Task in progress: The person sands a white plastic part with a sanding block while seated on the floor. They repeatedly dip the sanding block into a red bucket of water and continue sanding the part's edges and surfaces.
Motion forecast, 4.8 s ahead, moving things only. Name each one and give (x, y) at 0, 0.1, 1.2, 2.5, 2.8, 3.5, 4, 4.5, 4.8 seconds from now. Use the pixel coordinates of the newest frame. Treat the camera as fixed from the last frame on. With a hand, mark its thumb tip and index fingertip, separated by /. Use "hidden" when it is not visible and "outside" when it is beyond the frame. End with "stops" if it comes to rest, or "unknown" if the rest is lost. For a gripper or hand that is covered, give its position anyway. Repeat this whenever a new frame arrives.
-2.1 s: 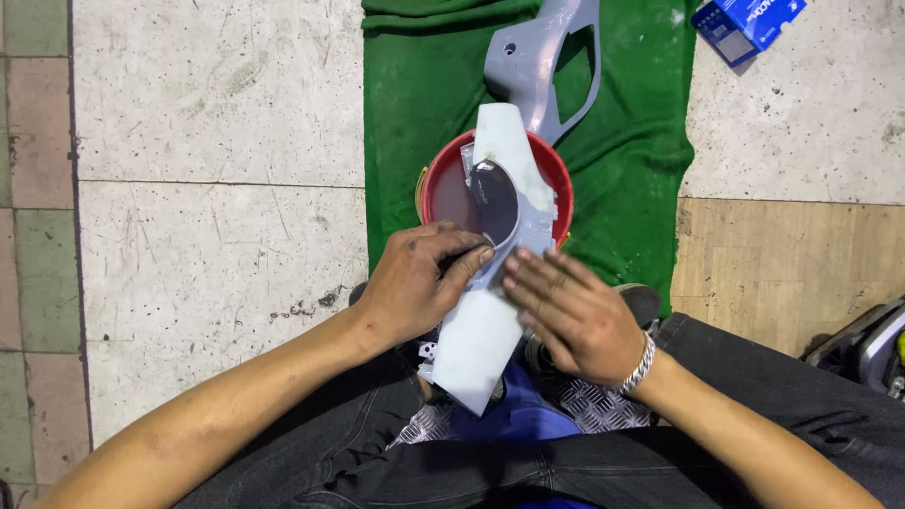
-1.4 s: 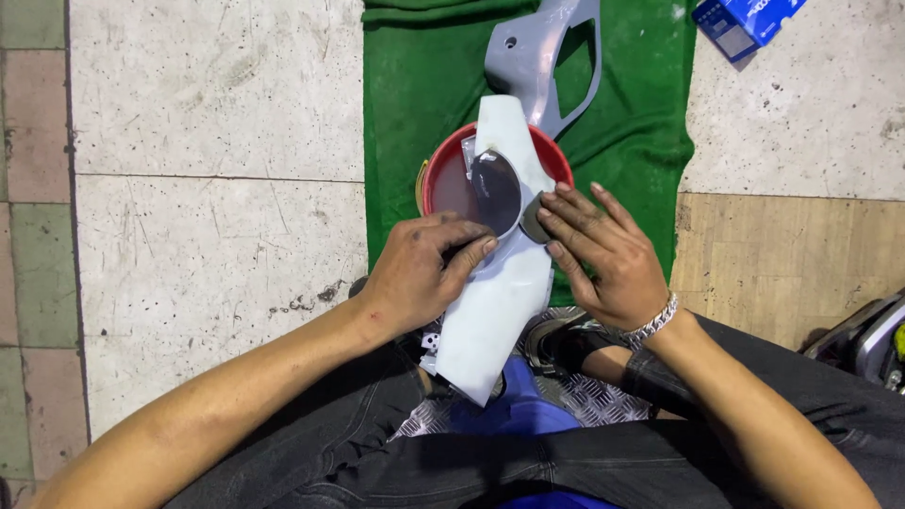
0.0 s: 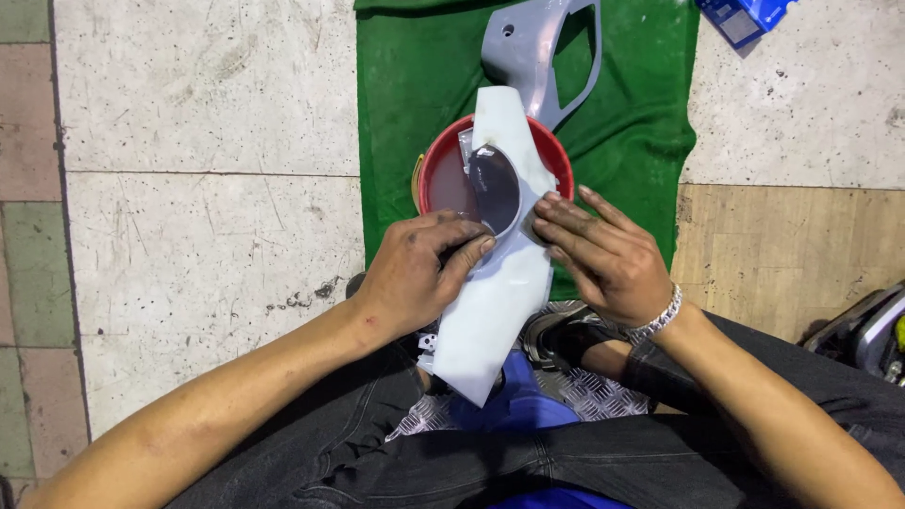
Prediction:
white plastic handlebar cover: (513, 245) (513, 249) (528, 231) (506, 241) (504, 237) (497, 225) (501, 184) (509, 194) (507, 176)
dark gray sanding block: (546, 222) (537, 230) (565, 209) (524, 247) (539, 204) (526, 187) (528, 165) (534, 167) (535, 157)
left hand: (491, 240)/(494, 235) (493, 243)/(493, 235) (498, 238)/(496, 238) (494, 207)/(490, 203) (480, 198)/(483, 191) (481, 177)/(477, 177) (493, 155)/(497, 156) (484, 362)/(508, 214) (511, 291)/(519, 254)
right hand: (544, 262)/(527, 238) (540, 266)/(523, 240) (563, 213)/(560, 199) (543, 281)/(512, 254) (548, 227)/(526, 199) (540, 212)/(519, 195) (543, 187)/(524, 175) (551, 195)/(530, 173) (552, 188)/(530, 165)

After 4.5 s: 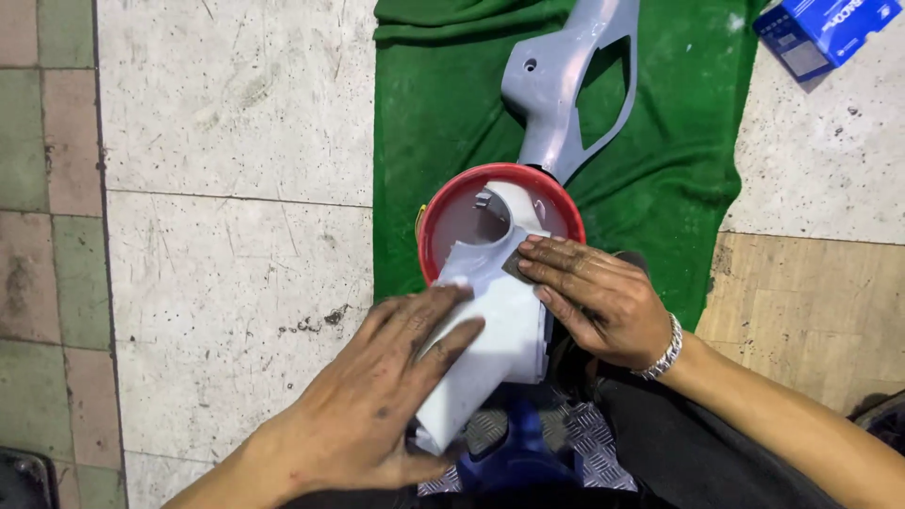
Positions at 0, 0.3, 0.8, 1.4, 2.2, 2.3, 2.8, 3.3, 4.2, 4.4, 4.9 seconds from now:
white plastic handlebar cover: (492, 290) (488, 277) (493, 273) (487, 263) (509, 357) (509, 361) (504, 363) (510, 338) (506, 339) (508, 334) (516, 327)
dark gray sanding block: (523, 260) (524, 251) (528, 244) (515, 227) (543, 345) (542, 354) (540, 349) (548, 298) (531, 332) (519, 347) (539, 305)
left hand: (451, 471)/(482, 325) (474, 418)/(491, 370) (487, 426)/(486, 356) (453, 385)/(463, 333) (470, 491)/(494, 458) (466, 471)/(492, 457) (501, 457)/(464, 426) (489, 459)/(495, 431) (497, 465)/(501, 432) (493, 465)/(499, 432) (496, 456)/(502, 429)
right hand: (539, 293)/(518, 267) (540, 288)/(518, 260) (548, 273)/(526, 248) (533, 258)/(509, 232) (567, 381)/(532, 353) (569, 391)/(533, 363) (540, 386)/(522, 356) (554, 329)/(537, 299) (542, 366)/(520, 342) (524, 392)/(505, 364) (555, 337)/(534, 306)

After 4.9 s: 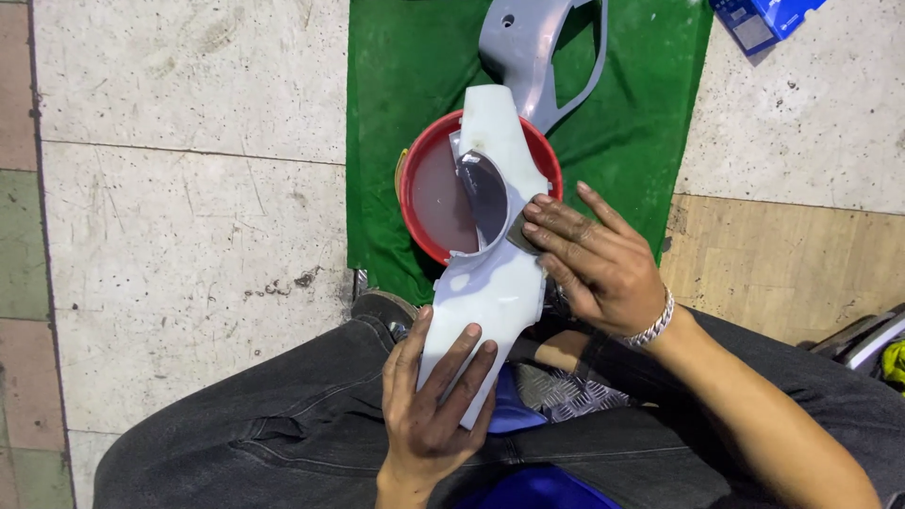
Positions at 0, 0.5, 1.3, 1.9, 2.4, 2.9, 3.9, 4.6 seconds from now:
dark gray sanding block: (529, 228) (506, 277) (530, 234) (518, 264) (529, 224) (524, 261) (560, 275) (562, 269)
right hand: (543, 259)/(524, 229) (513, 324)/(498, 292) (545, 265)/(530, 238) (526, 301)/(513, 268) (526, 258)/(525, 212) (517, 305)/(525, 253) (559, 269)/(570, 257) (529, 261)/(549, 262)

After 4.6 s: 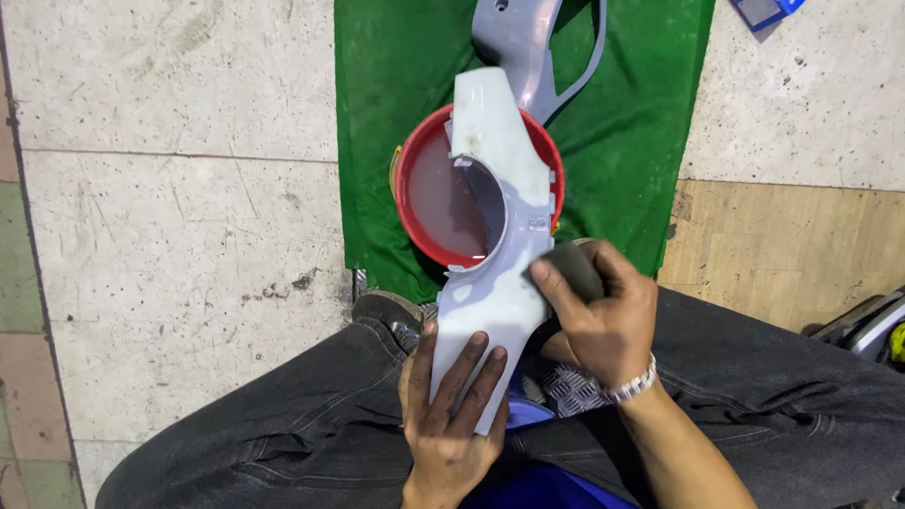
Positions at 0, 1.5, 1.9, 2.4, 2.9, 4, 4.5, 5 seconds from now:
dark gray sanding block: (568, 273) (570, 227) (573, 260) (572, 244) (578, 249) hidden (572, 235) (570, 219)
right hand: (533, 265)/(554, 265) (540, 215)/(584, 246) (541, 243)/(589, 284) (537, 230)/(589, 268) (542, 239)/(595, 277) (507, 215)/(508, 208) (536, 233)/(572, 248) (530, 212)/(588, 237)

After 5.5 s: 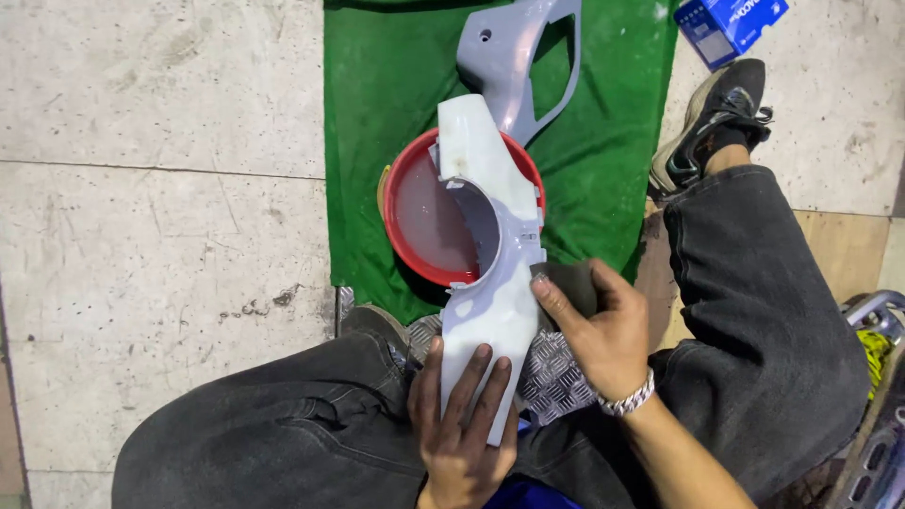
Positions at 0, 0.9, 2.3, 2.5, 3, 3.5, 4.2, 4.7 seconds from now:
dark gray sanding block: (564, 290) (558, 267) (552, 261) (554, 256) (557, 259) (574, 242) (557, 263) (556, 258)
right hand: (535, 285)/(573, 309) (528, 255)/(553, 263) (534, 261)/(547, 243) (537, 244)/(545, 239) (532, 249)/(563, 243) (539, 265)/(557, 251) (517, 282)/(536, 272) (518, 274)/(537, 260)

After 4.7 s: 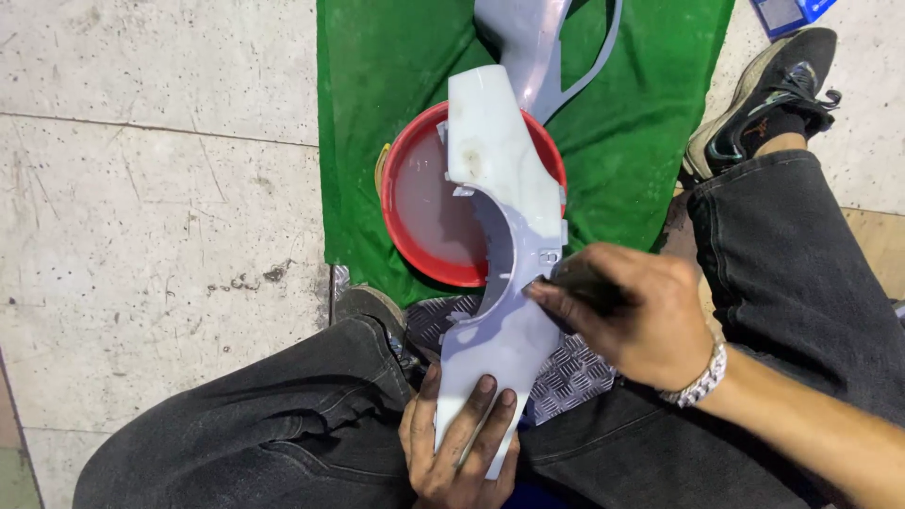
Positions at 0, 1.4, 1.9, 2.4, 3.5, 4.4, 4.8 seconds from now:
dark gray sanding block: (580, 287) (599, 279) (601, 268) (602, 265) (604, 270) (597, 295) (610, 270)
right hand: (534, 303)/(557, 287) (551, 284)/(583, 277) (552, 277)/(585, 276) (555, 269)/(588, 271) (557, 278)/(585, 278) (546, 312)/(573, 311) (561, 279)/(589, 277)

